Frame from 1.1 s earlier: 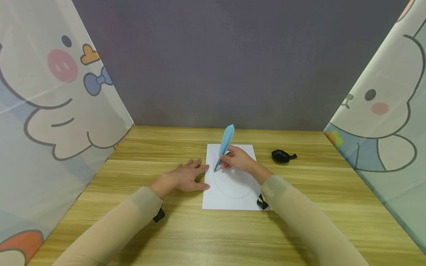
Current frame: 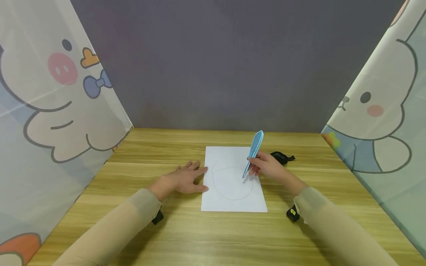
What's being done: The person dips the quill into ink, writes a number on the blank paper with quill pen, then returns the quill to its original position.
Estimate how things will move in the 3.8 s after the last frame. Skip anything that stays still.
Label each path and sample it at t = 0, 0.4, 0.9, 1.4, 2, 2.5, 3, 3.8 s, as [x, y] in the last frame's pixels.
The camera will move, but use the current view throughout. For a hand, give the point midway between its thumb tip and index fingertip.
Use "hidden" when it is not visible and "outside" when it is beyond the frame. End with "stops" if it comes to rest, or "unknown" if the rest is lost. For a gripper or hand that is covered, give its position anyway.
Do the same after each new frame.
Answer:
blue feather quill pen: [254, 151] [265, 148] [274, 147] [278, 144] [281, 161] [292, 168] [298, 174] hidden
right hand: [250, 161] [263, 161] [272, 158] [278, 154] [283, 157] [293, 161] [300, 170] unknown

